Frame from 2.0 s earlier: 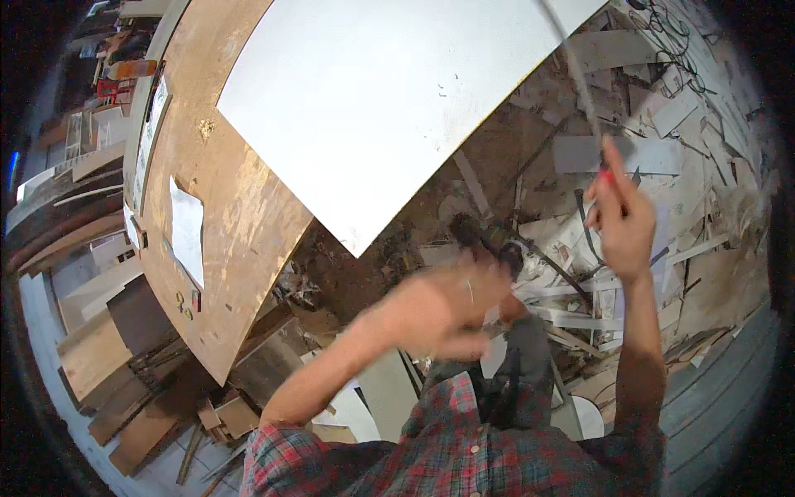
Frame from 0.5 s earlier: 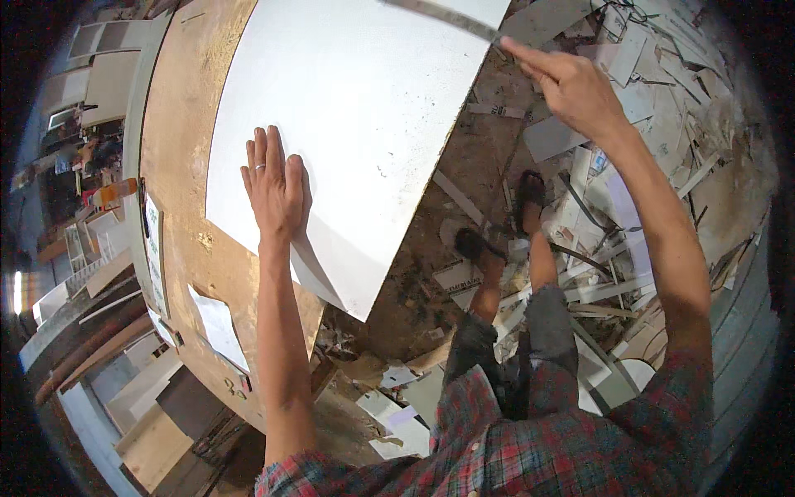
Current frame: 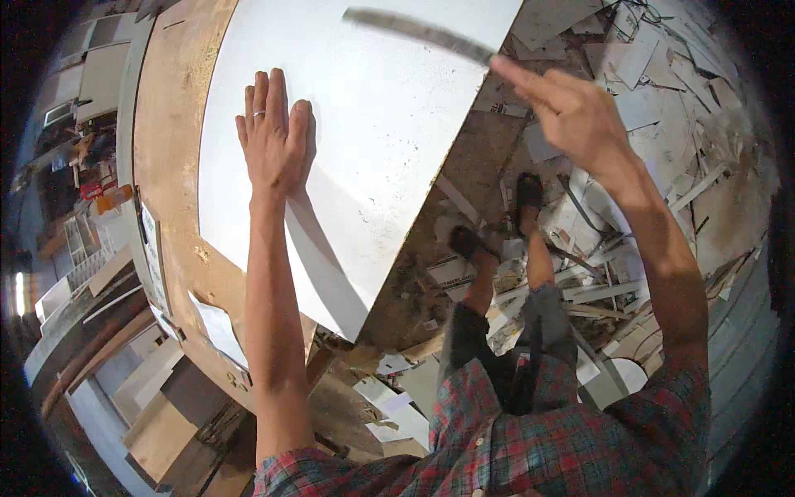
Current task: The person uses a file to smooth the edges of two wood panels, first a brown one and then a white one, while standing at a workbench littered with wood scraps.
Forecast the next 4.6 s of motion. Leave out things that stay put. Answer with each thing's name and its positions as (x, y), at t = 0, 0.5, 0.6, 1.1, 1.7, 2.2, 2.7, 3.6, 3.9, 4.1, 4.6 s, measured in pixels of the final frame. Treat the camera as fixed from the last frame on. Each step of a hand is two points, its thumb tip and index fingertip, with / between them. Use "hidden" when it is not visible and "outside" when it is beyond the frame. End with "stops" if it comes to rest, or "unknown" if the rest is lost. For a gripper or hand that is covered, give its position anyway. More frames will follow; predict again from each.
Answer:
metal file with red handle: (462, 47) (513, 20) (497, 95) (475, 100) (549, 198) (486, 66) outside outside (543, 73) outside outside
left hand: (307, 104)/(277, 72) (301, 107)/(271, 75) (300, 109)/(270, 77) (296, 107)/(272, 75) (435, 369)/(446, 352) (286, 173)/(265, 143) (311, 34)/(292, 8) (312, 8)/outside (309, 9)/outside (306, 12)/outside (302, 16)/outside
right hand: (544, 116)/(508, 85) (570, 95)/(540, 60) (571, 155)/(543, 125) (546, 154)/(512, 123) (586, 266)/(581, 237) (535, 168)/(505, 131) (585, 45)/(557, 9) (588, 49)/(552, 17) (612, 99)/(583, 70) (574, 26)/outside (598, 15)/outside

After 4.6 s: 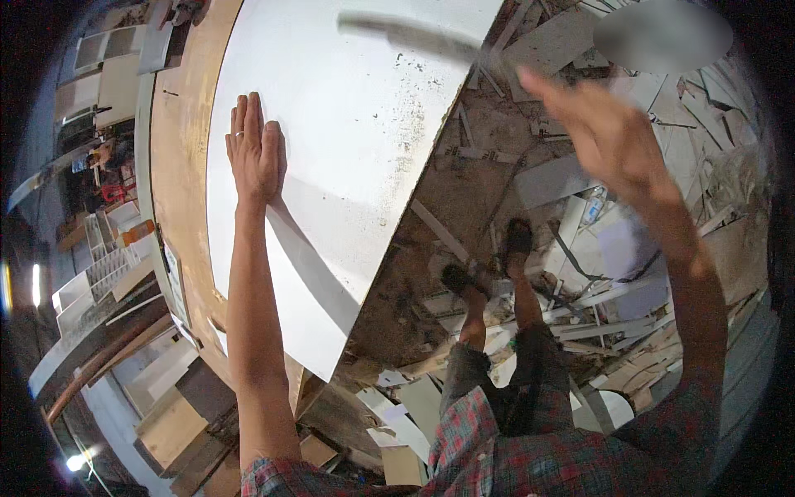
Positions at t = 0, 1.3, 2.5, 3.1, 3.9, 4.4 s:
metal file with red handle: (466, 50) (462, 36) (361, 262) (298, 285) (368, 291) outside
left hand: (271, 123)/(252, 95) (277, 124)/(255, 95) (314, 339)/(295, 329) (325, 335)/(296, 323) unknown
right hand: (562, 116)/(521, 87) (543, 118)/(500, 86) (558, 167)/(530, 135) (516, 199)/(472, 177) (486, 272)/(454, 260) (652, 231)/(660, 198)

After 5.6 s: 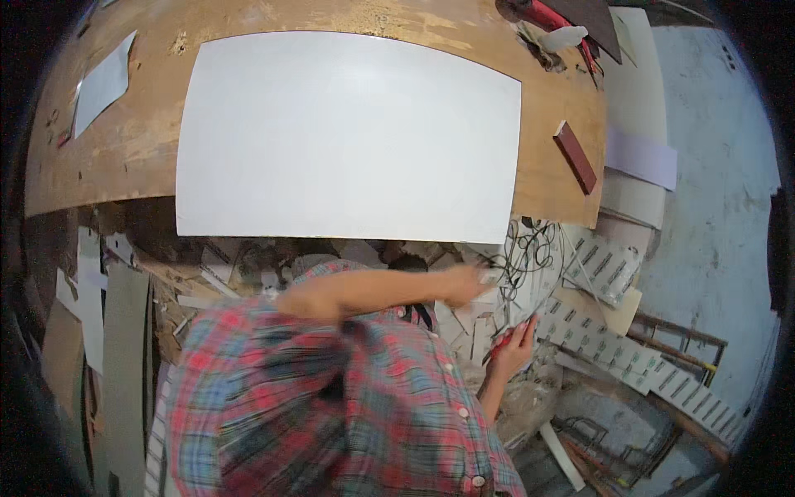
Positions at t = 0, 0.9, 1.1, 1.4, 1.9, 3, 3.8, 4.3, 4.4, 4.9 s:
white laminated wood panel: (348, 134) (348, 134) (348, 134) (361, 96) (352, 82) (325, 104) (349, 149) (355, 128) stops
metal file with red handle: (513, 326) (560, 179) stops
left hand: (472, 305)/(486, 285) (346, 195)/(361, 206) (347, 195)/(354, 201) (372, 147)/(350, 160) (390, 167)/(392, 159) (270, 4)/outside (343, 56)/(326, 58) (355, 50)/(337, 44) (351, 53)/(336, 42) (220, 179)/(198, 166)
right hand: (520, 322)/(532, 312) (498, 196)/(494, 188) (511, 188)/(501, 190) (553, 193)/(537, 188) (551, 195)/(531, 179) (373, 221)/(346, 210) (338, 239)/(334, 229) (326, 230)/(321, 226) (325, 238)/(319, 235) (531, 192)/(549, 180)

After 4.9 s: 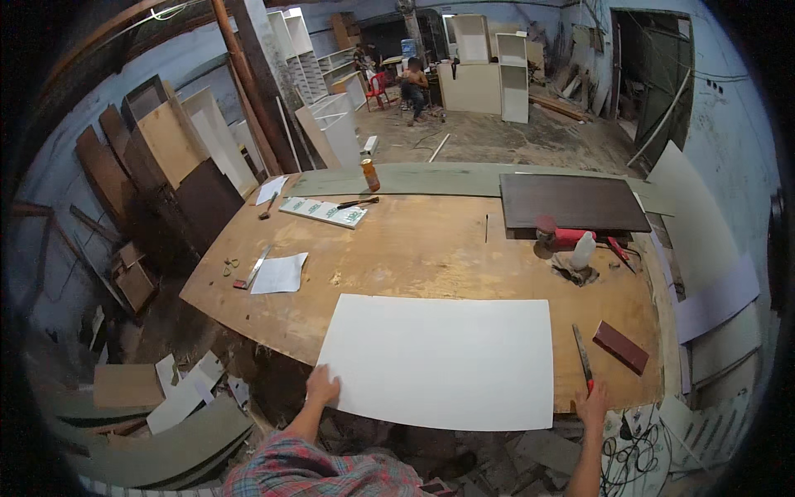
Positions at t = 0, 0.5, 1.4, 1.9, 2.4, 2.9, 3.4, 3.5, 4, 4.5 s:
white laminated wood panel: (441, 363) (425, 358) (377, 383) stops
metal file with red handle: (585, 367) (576, 397) (331, 431) (320, 432) (315, 408) (315, 410) (307, 400) (307, 392) (305, 407) (303, 393)
left hand: (339, 378)/(326, 365) (309, 390)/(315, 398) (322, 355)/(329, 342) (357, 337)/(370, 315) stops
right hand: (584, 394)/(600, 376) (599, 407)/(607, 405) (333, 474)/(346, 474) (318, 475)/(333, 466) (317, 449)/(333, 443) (315, 450)/(332, 446) (307, 436)/(323, 430) (311, 431)/(327, 424) (303, 442)/(319, 438) (307, 433)/(325, 430)

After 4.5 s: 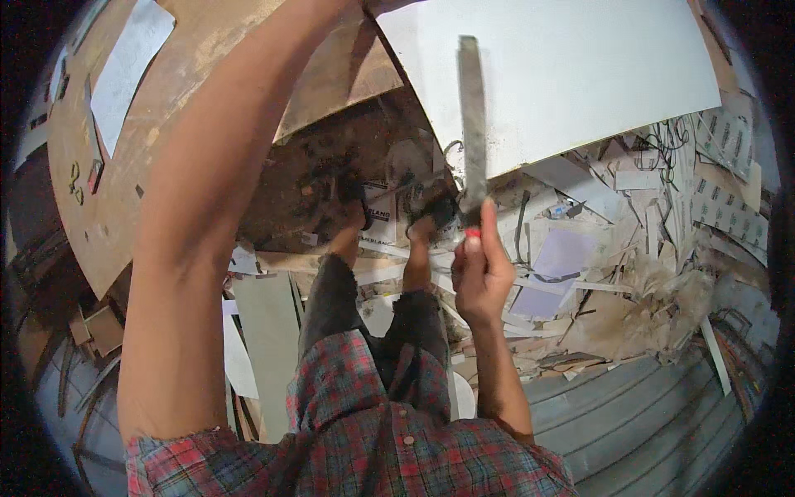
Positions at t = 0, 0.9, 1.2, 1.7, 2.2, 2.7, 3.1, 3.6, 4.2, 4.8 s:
metal file with red handle: (475, 168) (473, 159) (509, 200) (501, 188) (512, 130) (523, 103) (545, 108) (558, 114) (567, 165) (596, 122)
right hand: (471, 238)/(488, 203) (471, 233)/(490, 197) (487, 268)/(507, 232) (523, 258)/(518, 223) (545, 209)/(536, 169) (559, 191)/(551, 148) (579, 194)/(570, 154) (581, 191)/(581, 155) (592, 226)/(595, 196) (613, 189)/(618, 157)

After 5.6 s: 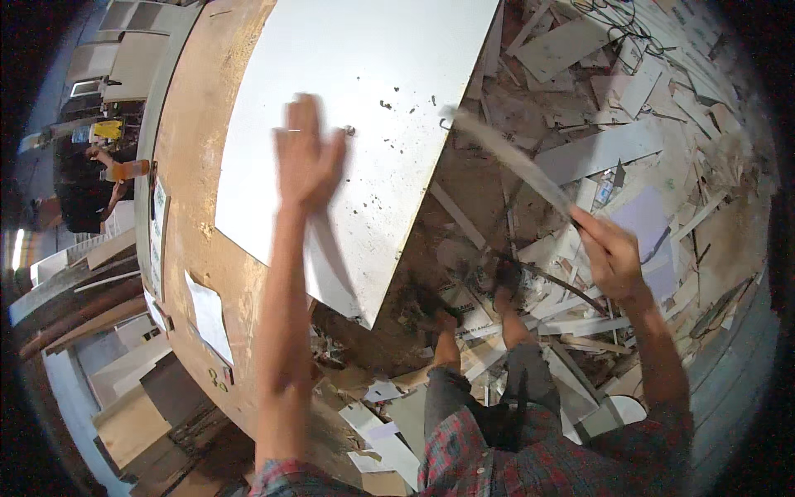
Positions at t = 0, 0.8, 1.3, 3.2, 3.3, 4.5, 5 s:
metal file with red handle: (540, 183) (504, 198) (485, 177) (474, 38) (477, 36) (545, 58) (512, 2)
left hand: (343, 133)/(307, 96) (284, 53)/(255, 60) (291, 57)/(258, 60) (274, 56)/(246, 63) (273, 57)/(245, 64) (297, 9)/(258, 28) (300, 6)/(262, 23)
right hand: (588, 228)/(575, 200) (569, 227)/(537, 199) (561, 206)/(529, 184) (556, 53)/(515, 35) (557, 53)/(516, 35) (603, 63)/(568, 43) (582, 23)/(543, 2)

